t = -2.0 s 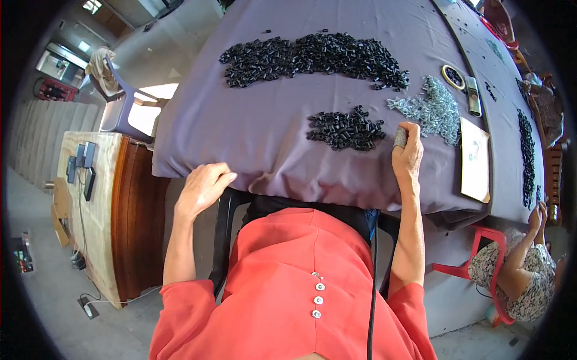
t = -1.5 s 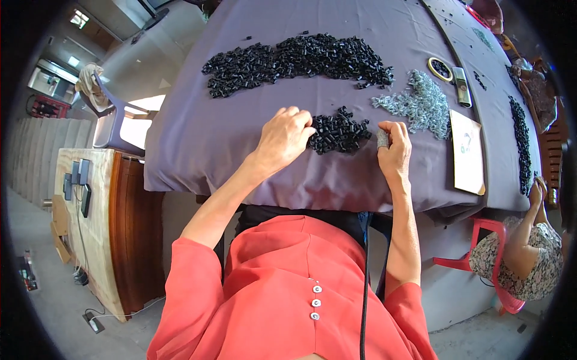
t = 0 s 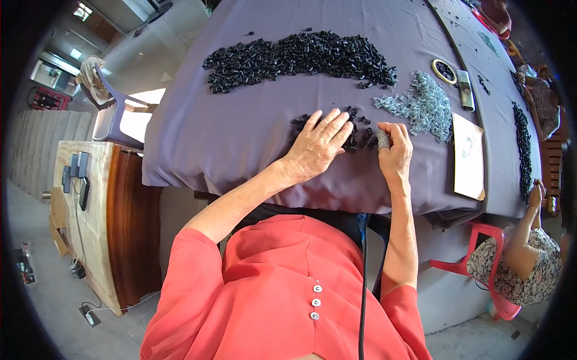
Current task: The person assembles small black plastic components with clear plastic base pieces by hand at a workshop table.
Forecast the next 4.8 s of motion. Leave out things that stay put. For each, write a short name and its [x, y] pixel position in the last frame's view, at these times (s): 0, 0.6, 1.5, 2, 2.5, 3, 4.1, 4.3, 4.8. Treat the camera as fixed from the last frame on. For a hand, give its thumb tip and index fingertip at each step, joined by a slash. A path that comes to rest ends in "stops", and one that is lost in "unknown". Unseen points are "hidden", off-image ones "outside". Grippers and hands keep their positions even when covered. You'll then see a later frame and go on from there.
small pile of black plastic parts: [347, 133] [346, 135] [334, 128] [341, 134] stops
small black plastic cap: hidden hidden [321, 99] [323, 98] [332, 113] [343, 132] [352, 137] hidden hidden
left hand: [340, 151]/[348, 126] [336, 136]/[319, 100] [354, 156]/[349, 129] [324, 103]/[324, 94] [335, 103]/[331, 99] [341, 136]/[344, 127] [348, 138]/[349, 133] [363, 149]/[364, 143] [409, 168]/[411, 153]
right hand: [388, 144]/[383, 126] [387, 144]/[382, 127] [388, 143]/[382, 126] [388, 144]/[381, 128] [389, 138]/[385, 125] [376, 141]/[374, 127] [397, 143]/[394, 126] [394, 139]/[393, 126] [385, 141]/[391, 129]

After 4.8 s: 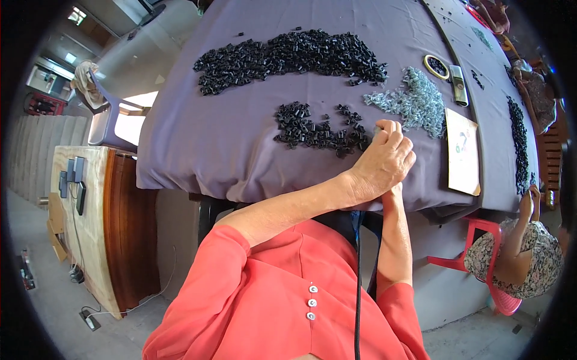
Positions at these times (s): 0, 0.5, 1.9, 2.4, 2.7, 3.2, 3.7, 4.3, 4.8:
left hand: [400, 164]/[401, 149] [374, 164]/[377, 158] [315, 121]/[317, 115] [316, 124]/[317, 119] [354, 175]/[374, 168] [404, 277]/[426, 271] [318, 148]/[327, 140] [311, 124]/[311, 121] [321, 112]/[322, 110]

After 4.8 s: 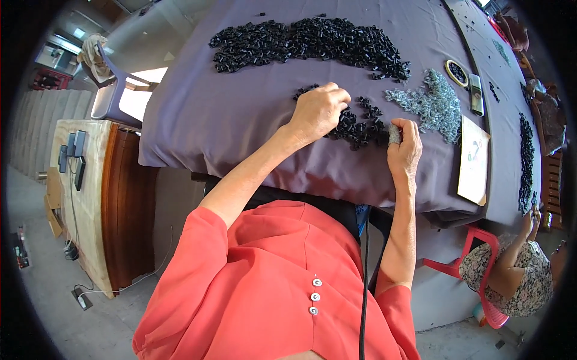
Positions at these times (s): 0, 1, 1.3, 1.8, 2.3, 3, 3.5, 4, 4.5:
small black plastic cap: hidden [353, 116] [360, 126] [361, 130] [344, 126] [323, 122] [325, 123] [331, 128] [333, 132]
left hand: [343, 102]/[345, 101] [350, 118]/[353, 112] [355, 127]/[358, 120] [356, 133]/[359, 126] [336, 127]/[339, 121] [319, 124]/[322, 118] [321, 124]/[324, 117] [324, 130]/[327, 124] [327, 133]/[331, 129]
right hand: [399, 137]/[397, 123] [401, 139]/[398, 122] [382, 140]/[381, 124] [369, 140]/[371, 125] [358, 137]/[356, 125] [372, 101]/[369, 92] [363, 126]/[356, 112] [345, 139]/[337, 126] [343, 138]/[337, 128]

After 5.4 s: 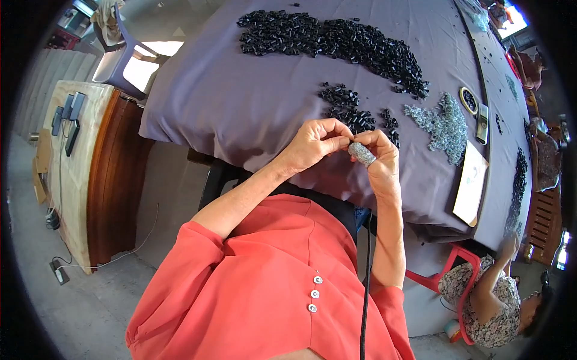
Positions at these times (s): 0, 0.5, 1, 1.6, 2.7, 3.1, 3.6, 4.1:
small black plastic cap: [352, 140] [350, 144] [349, 145] [340, 133] [345, 143] [345, 143] [346, 143] [349, 132]
left hand: [349, 139]/[352, 137] [346, 143]/[350, 144] [345, 145]/[348, 147] [347, 139]/[350, 132] [346, 137]/[350, 135] [346, 135]/[349, 135] [347, 135]/[351, 135] [345, 126]/[347, 128]
right hand: [352, 148]/[355, 143] [347, 151]/[355, 149] [341, 152]/[355, 151] [338, 151]/[340, 135] [402, 131]/[403, 121] [413, 131]/[410, 117] [415, 132]/[410, 120] [412, 146]/[412, 132]

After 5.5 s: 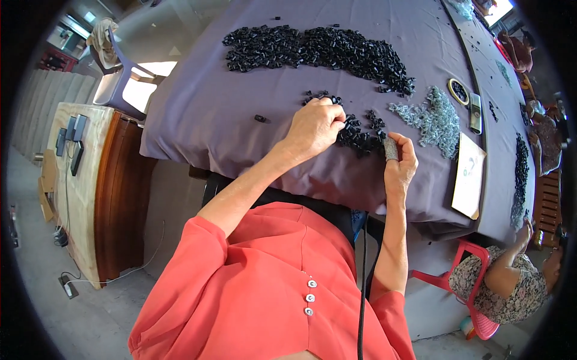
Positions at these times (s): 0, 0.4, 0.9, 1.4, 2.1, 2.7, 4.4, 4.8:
small black plastic cap: hidden hidden hidden [351, 145] [352, 143] [350, 143] [336, 133] [337, 137]
left hand: [341, 124]/[338, 120] [347, 117]/[343, 114] [349, 119]/[346, 114] [345, 146]/[347, 138] [344, 145]/[350, 139] [346, 138]/[346, 139] [332, 133]/[336, 133] [333, 135]/[334, 136]
right hand: [392, 151]/[392, 136] [389, 149]/[389, 135] [389, 151]/[389, 136] [371, 156]/[369, 139] [363, 159]/[361, 142] [362, 164]/[358, 142] [368, 121]/[361, 106] [359, 154]/[352, 140]

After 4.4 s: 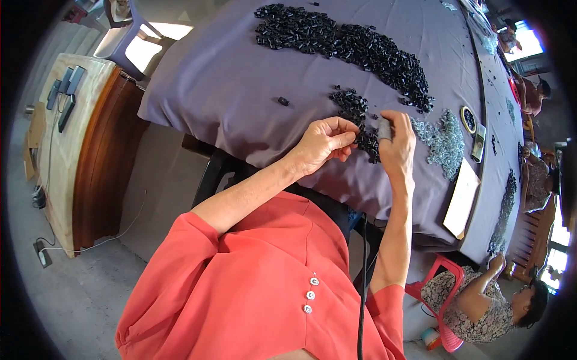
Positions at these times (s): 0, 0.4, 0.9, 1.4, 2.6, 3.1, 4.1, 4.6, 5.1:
small black plastic cap: [357, 134] [356, 137] [358, 143] [358, 144] [359, 157] [358, 158] [360, 154] [357, 158] [354, 163]
left hand: [353, 134]/[356, 134] [354, 136]/[354, 136] [356, 137]/[356, 138] [356, 141]/[356, 143] [356, 158]/[355, 158] [355, 158]/[354, 160] [357, 142]/[359, 146] [358, 152]/[359, 150] [358, 153]/[357, 149]
right hand: [388, 129]/[385, 113] [372, 159]/[370, 144] [364, 149]/[363, 143] [362, 151]/[362, 146] [347, 166]/[361, 166] [346, 165]/[360, 166] [348, 163]/[359, 151] [347, 162]/[353, 153] [405, 142]/[408, 132]

